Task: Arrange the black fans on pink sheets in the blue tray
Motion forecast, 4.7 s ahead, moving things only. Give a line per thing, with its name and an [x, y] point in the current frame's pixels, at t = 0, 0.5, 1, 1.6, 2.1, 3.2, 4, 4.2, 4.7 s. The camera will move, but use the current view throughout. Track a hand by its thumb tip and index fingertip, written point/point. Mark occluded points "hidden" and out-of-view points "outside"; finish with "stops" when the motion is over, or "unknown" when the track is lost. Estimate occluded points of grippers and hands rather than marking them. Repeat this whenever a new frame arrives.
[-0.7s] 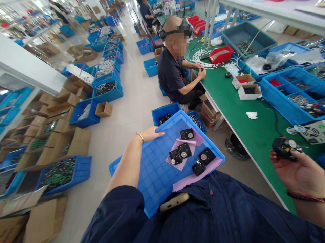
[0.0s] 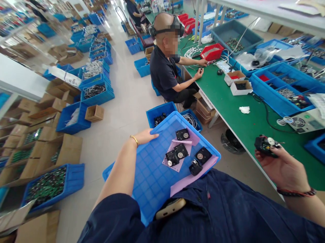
blue plastic tray: [161, 165] [165, 171] [163, 172] [156, 172] [162, 166] [158, 167] [162, 164] [162, 164] [160, 169]
bunch of black fan modules with wires: [267, 146] [237, 153] [183, 163] [211, 154] [173, 167] [193, 153] [189, 151] [189, 149] [188, 154]
black square fan: [181, 151] [182, 155] [176, 156] [162, 164] [165, 161] [160, 167] [158, 167] stops
pink perforated paper sheet: [194, 175] [196, 182] [186, 188] [188, 182] [187, 183] [175, 175] [174, 168] [174, 167] [170, 174]
long pink perforated paper sheet: [178, 146] [180, 149] [177, 150] [175, 153] [177, 147] [174, 151] [173, 150] stops
left hand: [160, 136]/[160, 136] [158, 141]/[161, 138] [159, 141]/[161, 138] [154, 142]/[157, 139] [158, 138]/[161, 136] [158, 139]/[161, 137] [156, 141]/[159, 139] stops
right hand: [270, 147]/[267, 140] [239, 153]/[233, 145] [181, 166]/[178, 159] [209, 156]/[204, 151] [173, 170]/[170, 164] [192, 154]/[190, 152] [187, 153]/[185, 148] [187, 151]/[185, 147] [185, 154]/[183, 151]

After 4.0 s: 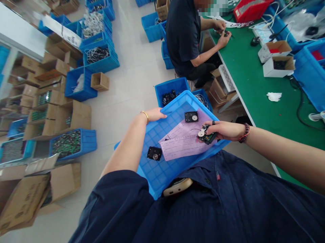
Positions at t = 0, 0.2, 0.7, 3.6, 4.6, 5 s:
blue plastic tray: [172, 142] [172, 142] [169, 146] [98, 149] [70, 99] [69, 65]
bunch of black fan modules with wires: [207, 134] [207, 132] [205, 137] [138, 100] [96, 66] [83, 27]
black square fan: [168, 144] [167, 144] [166, 144] [95, 160] [68, 101] [69, 66]
pink perforated paper sheet: [184, 147] [184, 147] [179, 152] [122, 150] [93, 96] [91, 64]
long pink perforated paper sheet: [184, 130] [184, 129] [182, 131] [101, 146] [79, 90] [80, 58]
left hand: [167, 118]/[170, 116] [167, 119]/[169, 116] [167, 119]/[168, 118] [67, 144]/[81, 150] [56, 84]/[65, 88] [61, 50]/[69, 55]
right hand: [204, 135]/[202, 130] [206, 133]/[203, 129] [203, 137]/[199, 133] [133, 95]/[135, 103] [89, 57]/[98, 68] [74, 17]/[86, 31]

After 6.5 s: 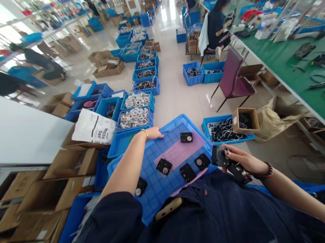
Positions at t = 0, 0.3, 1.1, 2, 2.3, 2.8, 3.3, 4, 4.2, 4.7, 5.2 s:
blue plastic tray: [165, 165] [168, 113] [177, 52] [204, 25] [215, 19] [237, 29] [250, 37] [257, 35] stops
bunch of black fan modules with wires: [229, 163] [219, 112] [198, 53] [220, 26] [228, 22] [244, 32] [250, 40] [256, 41] [258, 41] [257, 43] [254, 44]
black square fan: [164, 167] [162, 121] [173, 57] [200, 28] [215, 22] [238, 30] [248, 38] [254, 36] [251, 40] [253, 36] [249, 41]
pink perforated paper sheet: [192, 180] [184, 135] [186, 76] [205, 46] [208, 35] [229, 41] [238, 48] [242, 47] stops
long pink perforated paper sheet: [179, 152] [175, 104] [183, 40] [212, 13] [226, 8] [249, 19] [259, 28] [267, 22] stops
left hand: [163, 138]/[163, 137] [164, 102]/[164, 104] [178, 46]/[178, 52] [206, 17]/[204, 22] [223, 14]/[222, 18] [248, 27]/[248, 29] [257, 37]/[257, 39] [258, 35]/[261, 35] [248, 41]/[253, 40] [251, 36]/[256, 35] [252, 44]/[256, 46]
right hand: [224, 153]/[214, 153] [219, 102]/[210, 107] [199, 47]/[197, 56] [221, 21]/[219, 30] [230, 17]/[227, 26] [247, 28]/[243, 36] [255, 37]/[250, 43] [261, 38]/[256, 44] [263, 38]/[257, 45] [262, 39]/[257, 46] [258, 41]/[253, 47]

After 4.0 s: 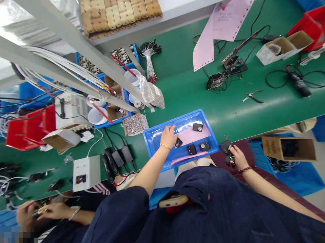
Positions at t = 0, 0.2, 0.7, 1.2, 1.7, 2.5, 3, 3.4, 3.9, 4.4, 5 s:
bunch of black fan modules with wires: [228, 153] [237, 152] [241, 154] [241, 159] [242, 160] [241, 162] [239, 162] [238, 161] [237, 163] [239, 164] [238, 162]
black square fan: [178, 142] [179, 142] [156, 135] [159, 139] stops
pink perforated paper sheet: [188, 158] [188, 158] [188, 158] [188, 158] [193, 155] [186, 151] [186, 150] [185, 151] [180, 151] stops
long pink perforated paper sheet: [189, 136] [189, 136] [189, 136] [189, 136] [189, 136] [189, 136] [189, 136] [189, 136] [184, 134] stops
left hand: [177, 134]/[174, 126] [180, 148]/[175, 137] [164, 142]/[161, 131] [189, 139]/[190, 130] [188, 159]/[185, 155] [180, 148]/[180, 147] [178, 147]/[180, 146] [179, 146]/[180, 146] [177, 143]/[178, 144] [172, 132]/[173, 132] [176, 132]/[176, 129]
right hand: [228, 146]/[227, 148] [238, 146]/[238, 148] [242, 147]/[242, 150] [241, 153]/[242, 156] [243, 154]/[243, 156] [241, 156]/[242, 158] [239, 156]/[240, 157] stops

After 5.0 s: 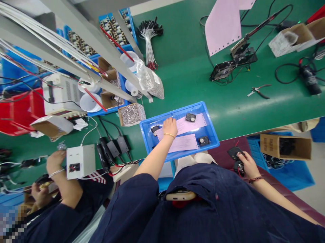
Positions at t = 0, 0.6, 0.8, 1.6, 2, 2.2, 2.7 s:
left hand: [174, 124]/[175, 122] [199, 137]/[193, 126] [200, 137]/[195, 126] [178, 137]/[168, 132] stops

